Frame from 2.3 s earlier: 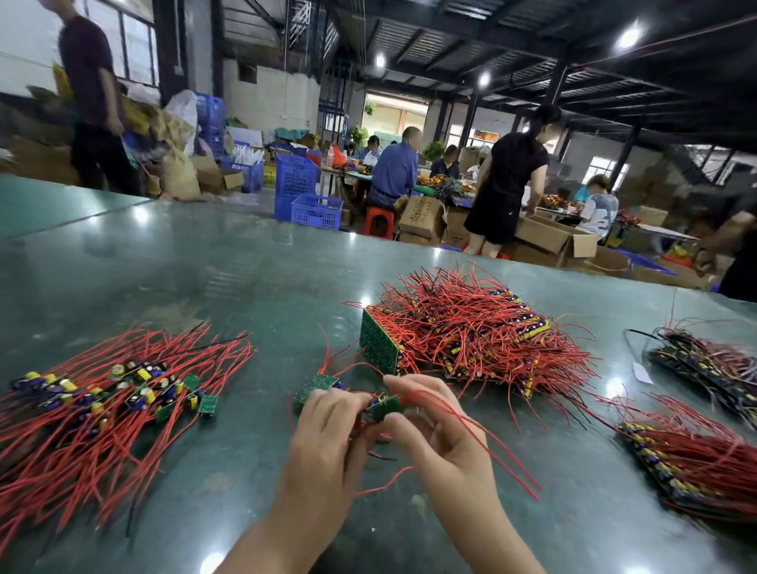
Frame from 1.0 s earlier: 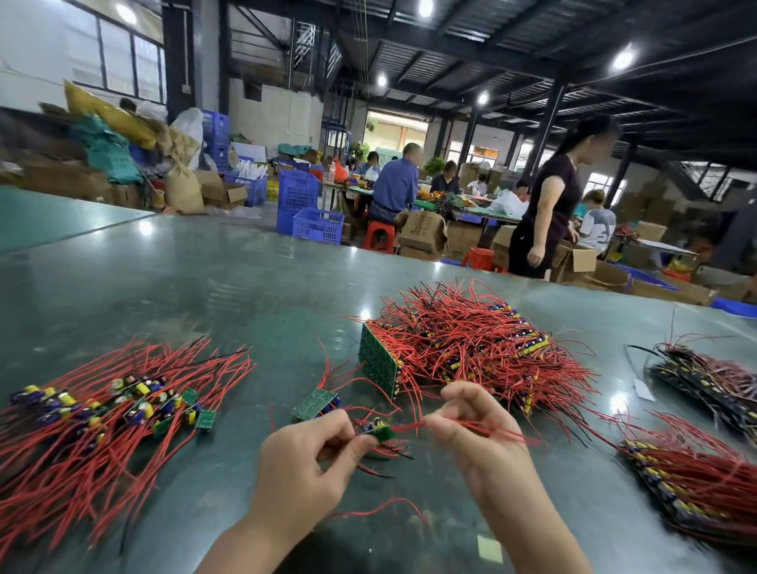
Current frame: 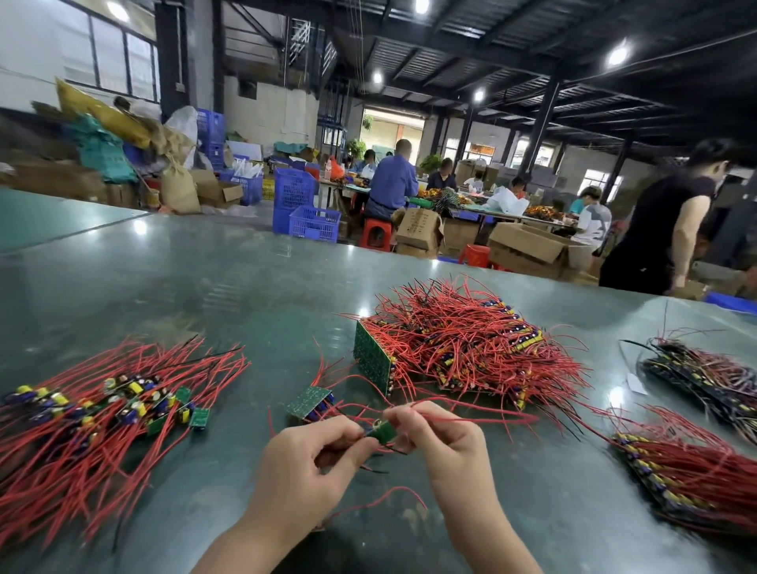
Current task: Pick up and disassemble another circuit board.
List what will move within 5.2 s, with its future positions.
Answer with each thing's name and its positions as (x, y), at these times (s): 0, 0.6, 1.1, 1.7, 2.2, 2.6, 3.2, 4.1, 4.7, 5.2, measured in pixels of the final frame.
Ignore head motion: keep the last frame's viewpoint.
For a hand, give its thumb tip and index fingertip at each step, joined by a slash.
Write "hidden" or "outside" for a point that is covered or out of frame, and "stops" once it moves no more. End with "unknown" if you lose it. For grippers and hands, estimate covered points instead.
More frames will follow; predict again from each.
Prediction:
small circuit board with red wires: (382, 432) (368, 440) (382, 413) (411, 401) (414, 403) (206, 315) (194, 368) stops
small circuit board with red and black wires: hidden hidden hidden (283, 498) (283, 498) (283, 498) (283, 498) (349, 425) (360, 430) (368, 426)
left hand: (377, 445)/(365, 440) (362, 438)/(350, 434) (341, 420)/(338, 421) (334, 414)/(342, 419) (329, 417)/(337, 407) (160, 356)/(159, 364) (325, 443)/(313, 422) (345, 427)/(342, 381) (359, 439)/(347, 382) (371, 436)/(320, 353)
right hand: (395, 412)/(383, 424) (402, 440)/(400, 441) (476, 395)/(459, 387) (501, 381)/(499, 375) (496, 386)/(499, 380) (438, 399)/(426, 384) (355, 458)/(342, 456) (353, 434)/(347, 428) (370, 427)/(385, 438) (373, 429)/(368, 419)

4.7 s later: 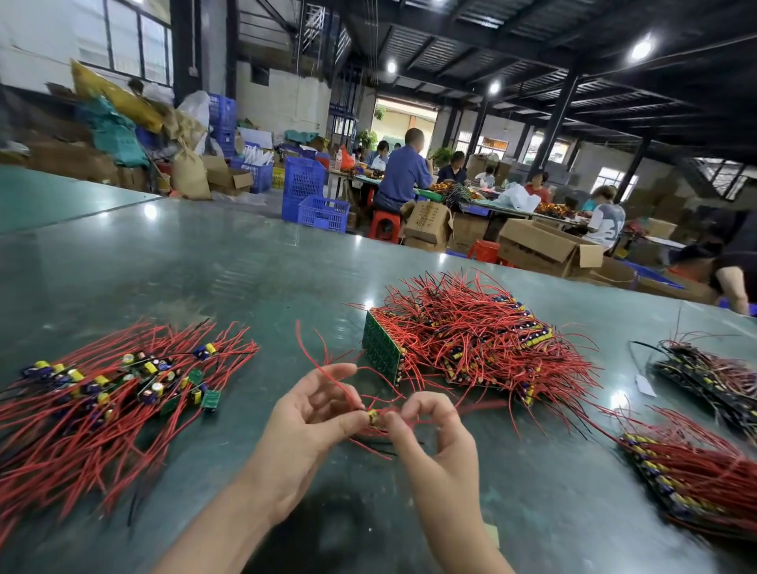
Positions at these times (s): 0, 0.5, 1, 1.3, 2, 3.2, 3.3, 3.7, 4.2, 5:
small circuit board with red and black wires: (371, 418) (379, 415) (380, 421) (379, 419) (369, 415) (377, 423) (371, 419) (373, 424) (375, 410) (388, 423)
left hand: (369, 427)/(357, 371) (381, 424)/(332, 340) (382, 438)/(377, 417) (368, 429)/(368, 421) (350, 417)/(352, 418) (351, 431)/(328, 427) (350, 429)/(329, 427) (352, 434)/(332, 431) (356, 420)/(337, 428) (374, 439)/(381, 431)
right hand: (380, 416)/(395, 428) (383, 418)/(378, 408) (387, 413)/(388, 415) (395, 408)/(392, 415) (380, 425)/(390, 422) (469, 379)/(449, 385) (482, 374)/(454, 377) (498, 369)/(462, 365) (495, 373)/(431, 366) (387, 423)/(387, 409)

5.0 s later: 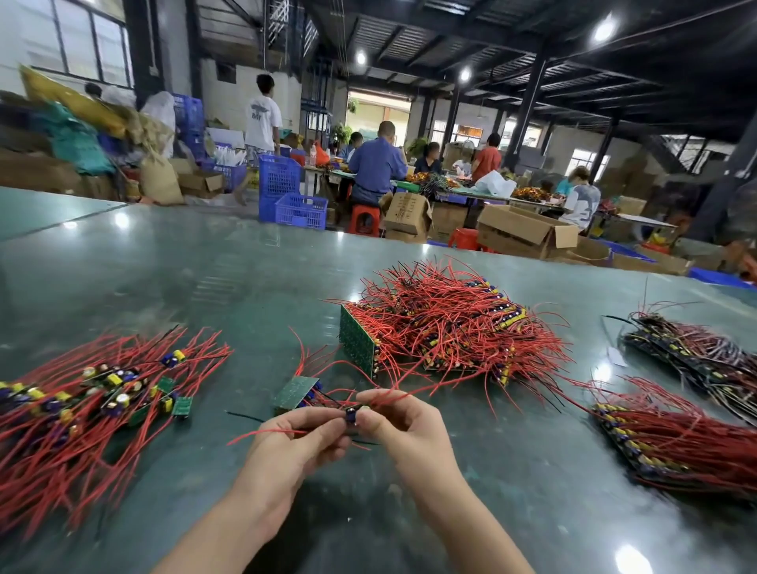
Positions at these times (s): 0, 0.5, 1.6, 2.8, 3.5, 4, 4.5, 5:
small circuit board with red and black wires: (354, 414) (384, 393) (400, 381) (343, 416) (346, 418) (340, 418) (341, 412) (324, 404)
left hand: (345, 431)/(350, 423) (314, 406)/(319, 398) (302, 421)/(319, 416) (348, 434)/(350, 398) (349, 422)/(344, 402) (346, 421)/(340, 403) (347, 418)/(339, 399) (330, 407)/(325, 396)
right hand: (357, 415)/(355, 401) (388, 391)/(386, 382) (402, 382)/(398, 365) (356, 406)/(358, 403) (365, 396)/(361, 408) (375, 392)/(370, 394) (375, 391)/(369, 391) (412, 377)/(408, 381)

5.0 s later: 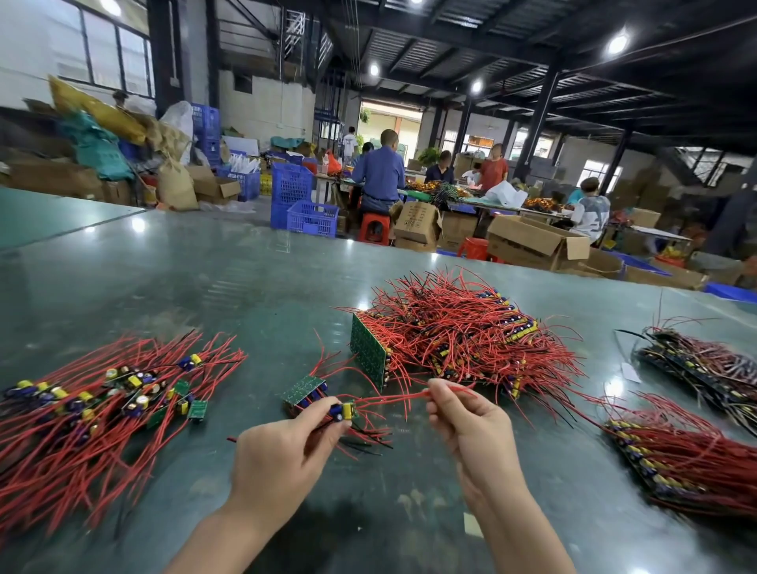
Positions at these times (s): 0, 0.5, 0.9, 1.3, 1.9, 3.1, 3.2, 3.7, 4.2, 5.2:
small circuit board with red and black wires: (341, 411) (326, 407) (329, 407) (344, 418) (359, 424) (369, 423) (372, 419) (402, 398) (343, 414) (110, 390)
green circuit board panel with red wires: (305, 392) (305, 392) (305, 392) (305, 392) (305, 392) (305, 392) (305, 392) (305, 392) (305, 392) (323, 416)
left hand: (347, 414)/(341, 403) (331, 405)/(326, 407) (339, 408)/(332, 411) (349, 427)/(347, 423) (365, 436)/(361, 429) (360, 425)/(355, 427) (357, 422)/(342, 429) (331, 410)/(307, 440) (347, 418)/(353, 392) (331, 436)/(330, 392)
right hand: (427, 387)/(424, 390) (443, 385)/(436, 381) (446, 377)/(440, 376) (469, 377)/(460, 375) (480, 372)/(479, 386) (383, 408)/(373, 409) (388, 404)/(379, 403) (422, 385)/(413, 381) (359, 426)/(365, 391) (371, 431)/(356, 423)

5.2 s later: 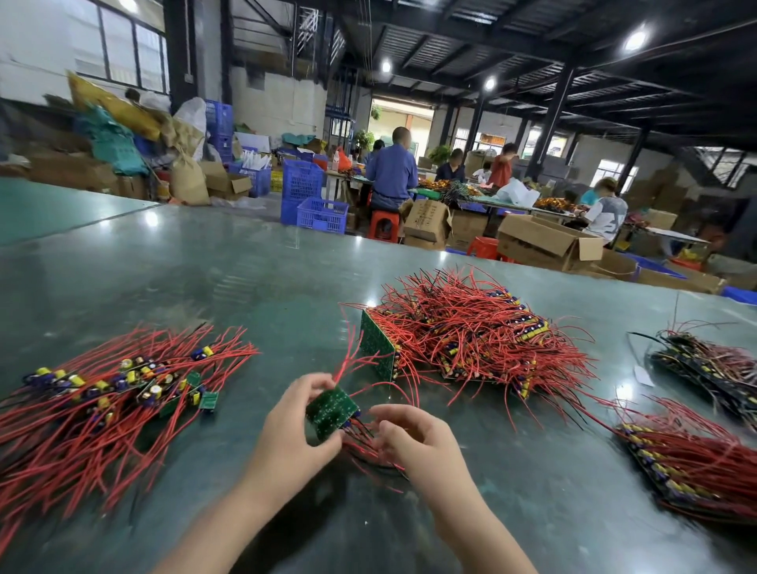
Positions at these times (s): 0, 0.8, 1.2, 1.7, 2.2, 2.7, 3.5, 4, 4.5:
green circuit board panel with red wires: (332, 411) (369, 426) (367, 421) (372, 421) (370, 422) (369, 432) (370, 427) (371, 436) (369, 443)
left hand: (339, 432)/(340, 388) (365, 426)/(372, 413) (359, 423)/(367, 407) (359, 431)/(364, 412) (362, 432)/(368, 417) (357, 440)/(362, 424) (358, 431)/(365, 418) (369, 457)/(372, 434) (361, 468)/(368, 440)
right hand: (380, 427)/(365, 419) (382, 420)/(377, 396) (379, 420)/(373, 394) (380, 423)/(374, 396) (375, 423)/(368, 410) (375, 428)/(371, 406) (376, 424)/(372, 402) (374, 434)/(373, 416) (372, 442)/(368, 427)

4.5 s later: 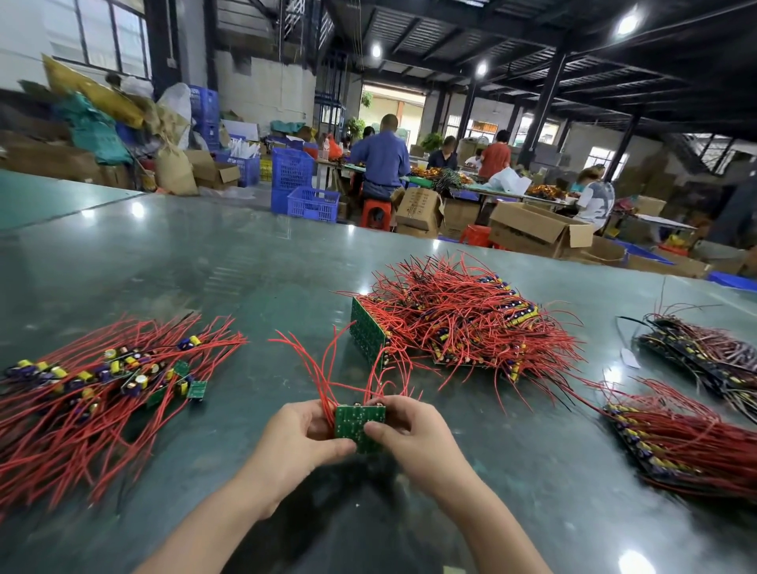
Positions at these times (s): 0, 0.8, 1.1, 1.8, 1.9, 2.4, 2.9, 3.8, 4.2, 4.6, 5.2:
green circuit board panel with red wires: (360, 427) (352, 426) (352, 425) (387, 408) (401, 399) (358, 399) (360, 407) (356, 413) (388, 386) (359, 395) (352, 406)
green circuit board strip with red wires: hidden hidden hidden (340, 415) (330, 414) (312, 415) (312, 415) (312, 415) (312, 415) (312, 415) hidden
left hand: (351, 451)/(359, 425) (346, 451)/(352, 428) (349, 450)/(355, 426) (351, 436)/(344, 405) (343, 431)/(311, 378) (363, 411)/(359, 377) (351, 428)/(361, 382) (366, 427)/(366, 398) (338, 407)/(344, 391) (367, 407)/(356, 388) (360, 418)/(363, 376)
right hand: (363, 426)/(359, 412) (360, 417)/(361, 399) (366, 412)/(369, 386) (382, 403)/(384, 385) (393, 398)/(394, 385) (363, 406)/(361, 389) (372, 409)/(360, 390) (371, 417)/(362, 403) (385, 395)/(379, 379) (369, 397)/(359, 390) (370, 399)/(352, 398)

